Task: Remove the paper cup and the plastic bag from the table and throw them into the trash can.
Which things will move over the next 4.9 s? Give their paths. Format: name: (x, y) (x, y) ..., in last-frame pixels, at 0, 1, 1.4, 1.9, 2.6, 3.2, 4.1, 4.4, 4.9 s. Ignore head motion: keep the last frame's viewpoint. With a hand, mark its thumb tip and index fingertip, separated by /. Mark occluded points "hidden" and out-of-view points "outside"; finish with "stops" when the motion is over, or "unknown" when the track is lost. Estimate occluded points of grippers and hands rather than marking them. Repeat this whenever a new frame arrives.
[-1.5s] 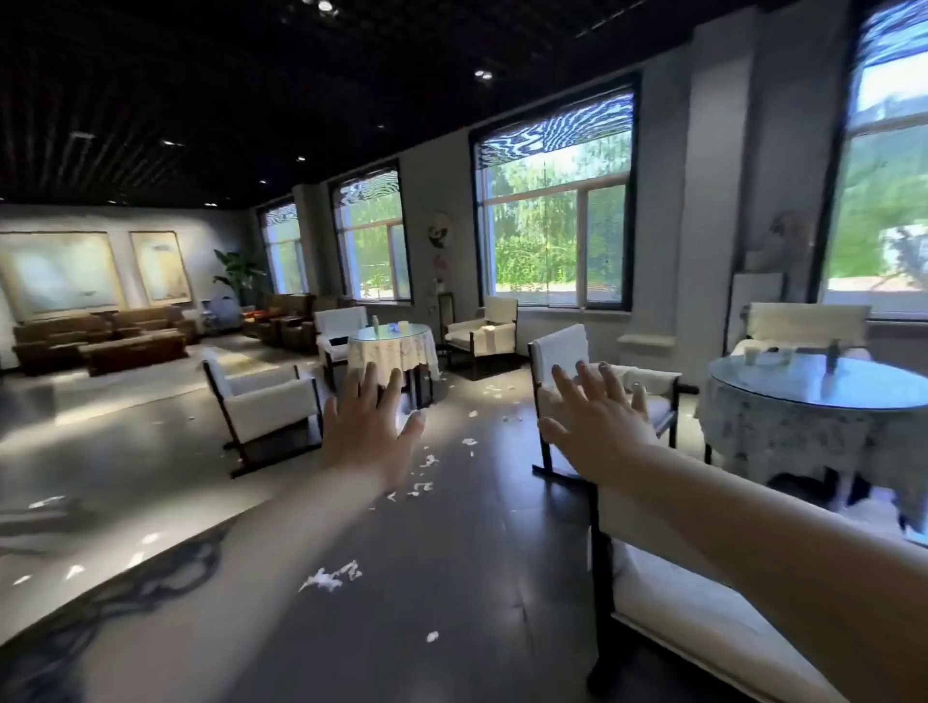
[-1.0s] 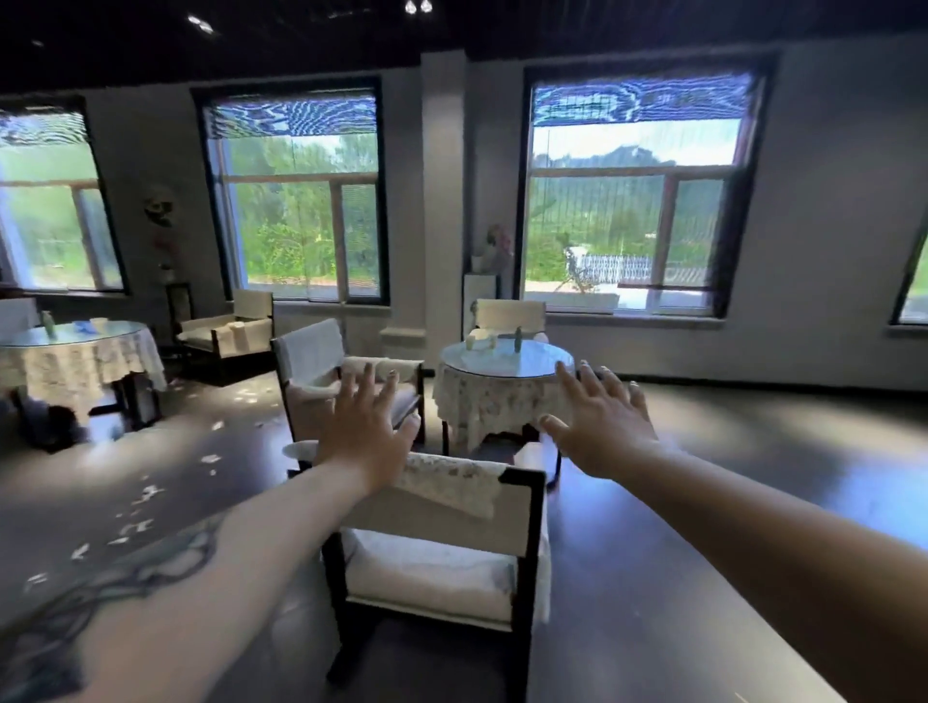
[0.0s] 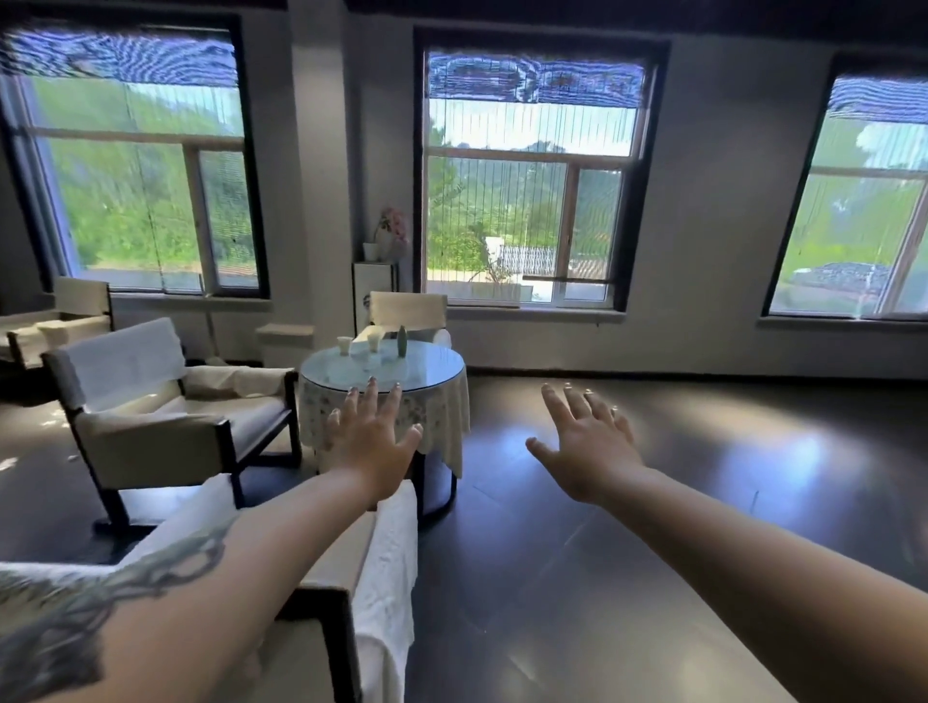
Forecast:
left hand: (415, 418)/(393, 377) (478, 340)/(461, 325) (447, 319)/(432, 308) (452, 318)/(439, 310) (451, 341)/(438, 341) (437, 329)/(427, 330) (396, 317)/(386, 318) (376, 320)/(365, 321) (353, 335)/(339, 334)
right hand: (529, 433)/(548, 379) (535, 335)/(538, 314) (491, 318)/(493, 302) (480, 314)/(480, 302) (478, 326)/(476, 319) (460, 318)/(456, 314) (405, 316)/(395, 312) (388, 324)/(374, 317) (376, 334)/(360, 330)

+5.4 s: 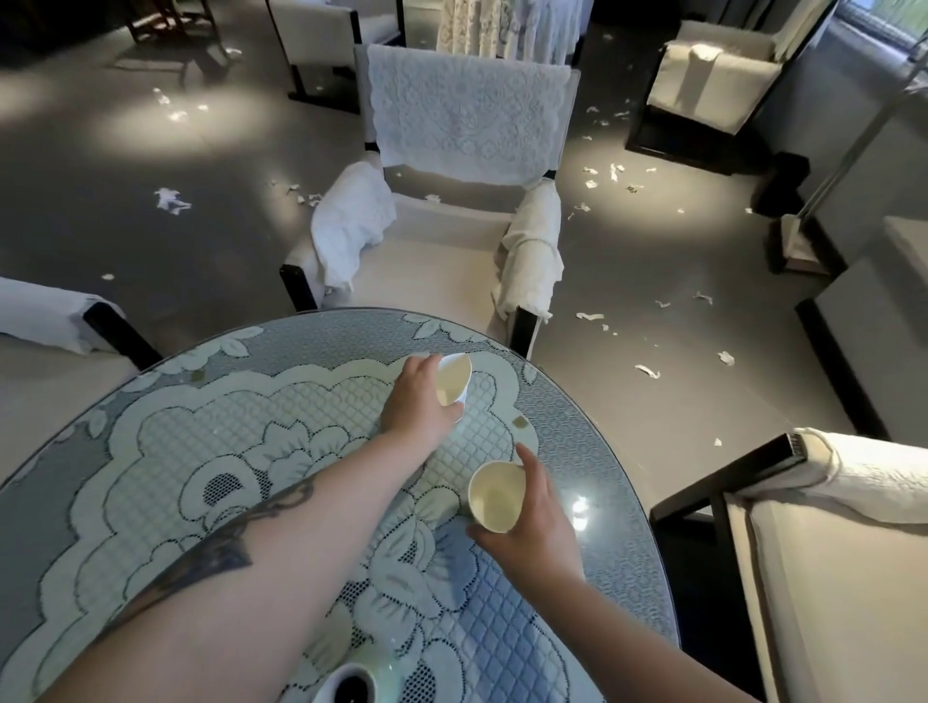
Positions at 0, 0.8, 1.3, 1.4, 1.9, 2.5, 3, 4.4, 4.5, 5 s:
white paper cup: (452, 380) (560, 559) outside outside outside outside (883, 233) (713, 29) (697, 23) outside
white paper cup: (497, 497) (584, 593) outside outside outside outside (874, 257) (711, 41) (696, 35) (653, 4)
left hand: (457, 400)/(439, 351) (572, 658)/(574, 539) outside/(844, 684) outside outside (745, 401)/(718, 373) (711, 242)/(694, 229) (651, 40)/(643, 38) (636, 38)/(627, 38) (583, 6)/(577, 5)
right hand: (465, 527)/(518, 441) (506, 645)/(571, 580) outside outside outside outside (867, 242)/(910, 214) (704, 28)/(718, 14) (690, 23)/(702, 8) outside

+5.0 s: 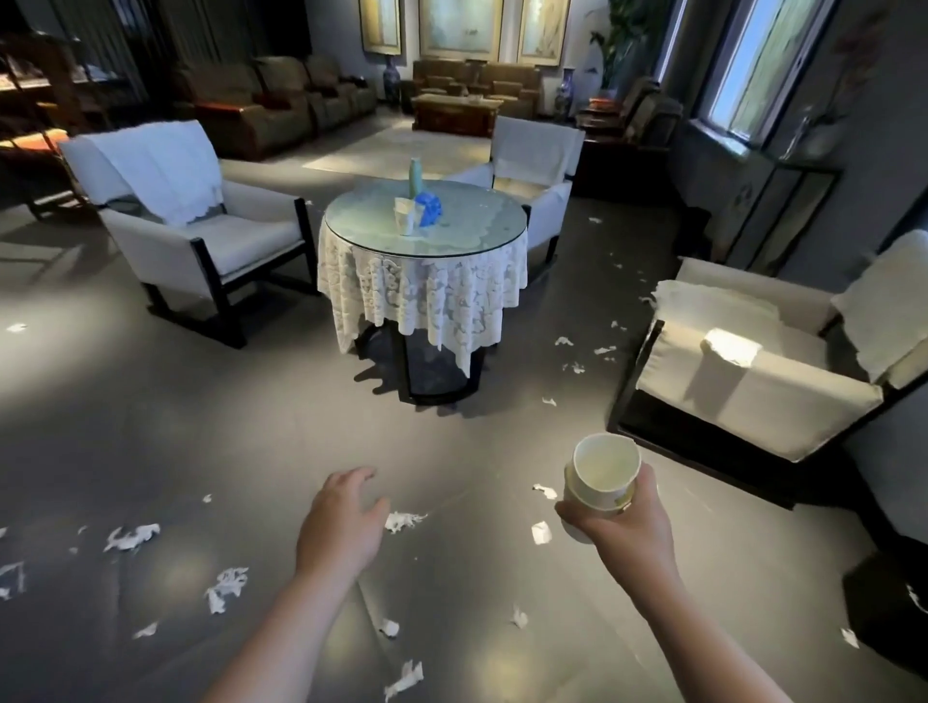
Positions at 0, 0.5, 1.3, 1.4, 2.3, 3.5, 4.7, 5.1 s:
white paper cup: (605, 468) (518, 272) (458, 206) (452, 207) (448, 217) (420, 210) (396, 201) (380, 196)
white paper cup: (597, 506) (516, 289) (456, 216) (451, 216) (445, 223) (417, 214) (394, 203) (380, 198)
crumpled white paper cup: (407, 216) (407, 216) (407, 216) (407, 216) (406, 215) (408, 177) (393, 194) (378, 189)
left hand: (379, 496)/(373, 468) (410, 306)/(402, 296) (395, 217)/(391, 212) (398, 216)/(393, 210) (418, 221)/(401, 209) (416, 185)/(412, 175) (406, 207)/(393, 190) (389, 203)/(377, 186)
right hand: (563, 507)/(606, 463) (497, 296)/(518, 270) (441, 220)/(459, 206) (437, 219)/(455, 206) (431, 225)/(452, 217) (406, 214)/(424, 206) (426, 206)/(440, 198) (408, 204)/(429, 193)

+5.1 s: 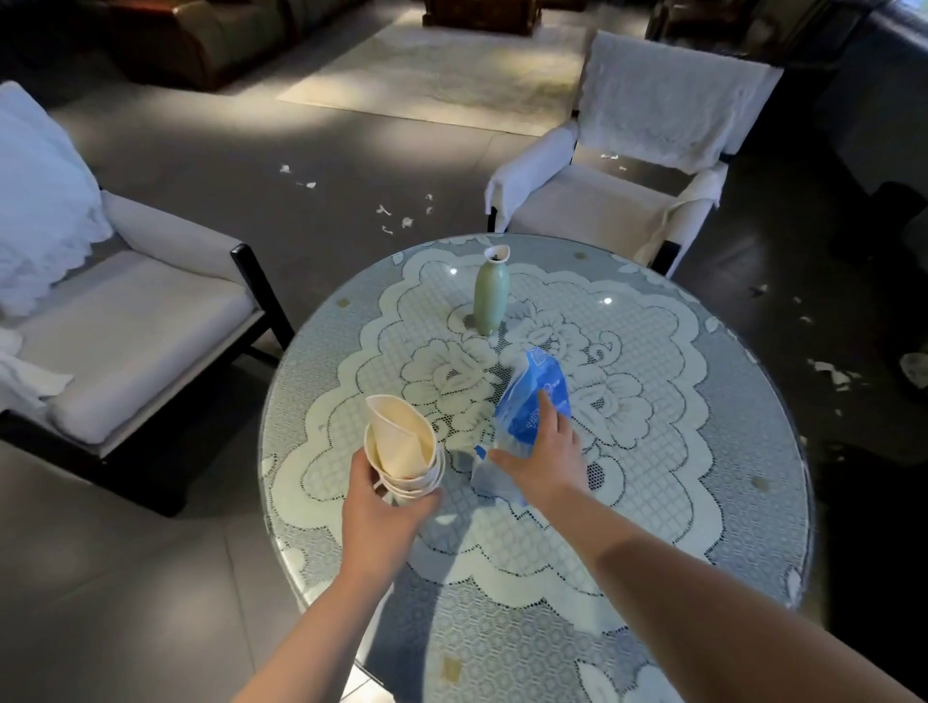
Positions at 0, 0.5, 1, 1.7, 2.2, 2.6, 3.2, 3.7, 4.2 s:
white paper cup: (412, 480) (440, 468) (750, 556) hidden hidden hidden hidden hidden hidden
white paper cup: (412, 493) (438, 480) (740, 566) hidden hidden hidden hidden hidden hidden
crumpled white paper cup: (402, 442) (436, 430) (715, 498) outside outside outside outside outside outside
blue and clear plastic bag: (525, 413) (544, 459) (884, 672) hidden hidden hidden hidden hidden outside
left hand: (443, 497)/(400, 445) (471, 484)/(431, 425) (778, 611)/(761, 526) outside unknown
right hand: (492, 447)/(548, 389) (552, 460)/(560, 444) outside unknown

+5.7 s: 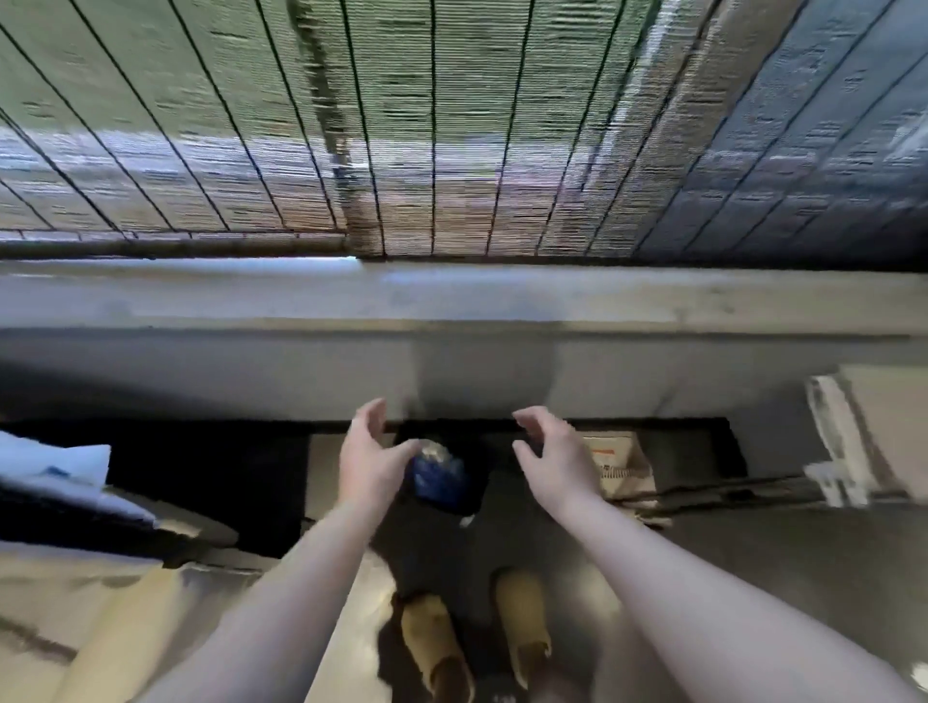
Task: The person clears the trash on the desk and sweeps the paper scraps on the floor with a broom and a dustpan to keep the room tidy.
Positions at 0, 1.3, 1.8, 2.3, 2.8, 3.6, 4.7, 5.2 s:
broom with metal handle: (754, 496) (754, 496) (754, 496) (750, 478) (757, 481) (805, 536) (815, 534) (789, 588)
beige long-handled dustpan: (616, 464) (616, 464) (616, 464) (904, 544) (890, 534) (859, 524) (894, 532) (897, 549)
left hand: (418, 446)/(386, 404) outside (884, 476)/(885, 433) (911, 468)/(864, 411) outside/(846, 392) (874, 449)/(818, 379) (893, 525)/(845, 475) (894, 540)/(868, 519)
right hand: (517, 443)/(510, 418) outside outside outside outside outside outside outside

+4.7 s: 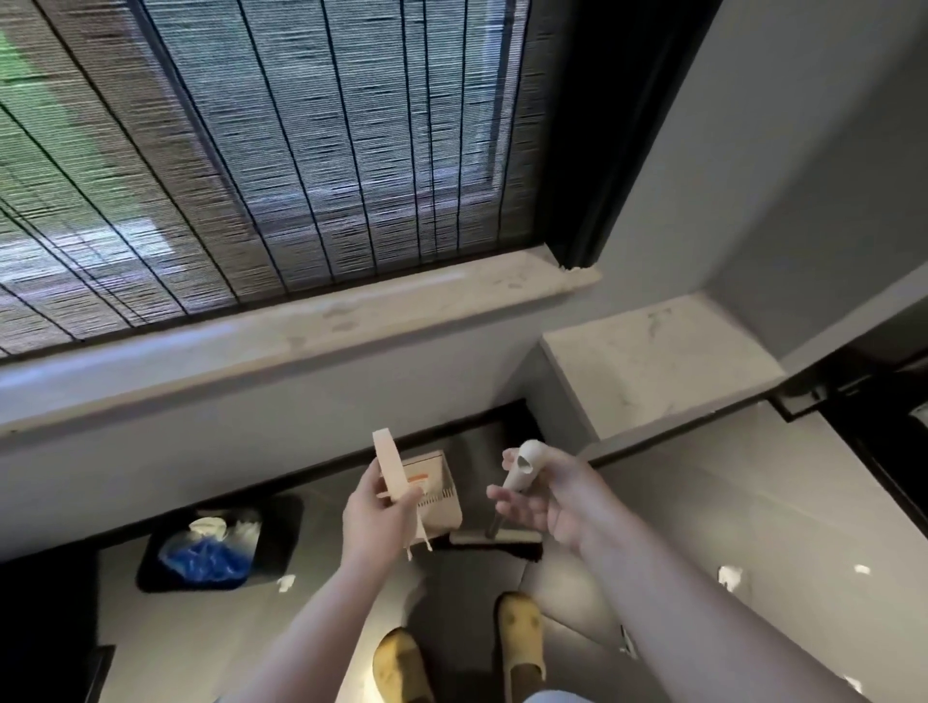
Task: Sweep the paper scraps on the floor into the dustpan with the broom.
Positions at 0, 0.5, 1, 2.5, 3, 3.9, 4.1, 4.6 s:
broom with metal handle: (508, 496) (496, 558) (540, 616) outside outside outside outside outside
beige long-handled dustpan: (428, 493) (418, 501) (431, 551) outside outside outside outside outside
left hand: (415, 489)/(393, 454) (400, 504)/(391, 491) (421, 560)/(403, 547) outside outside unknown
right hand: (512, 462)/(500, 465) (468, 555)/(474, 554) (568, 683)/(577, 697) outside outside outside outside outside

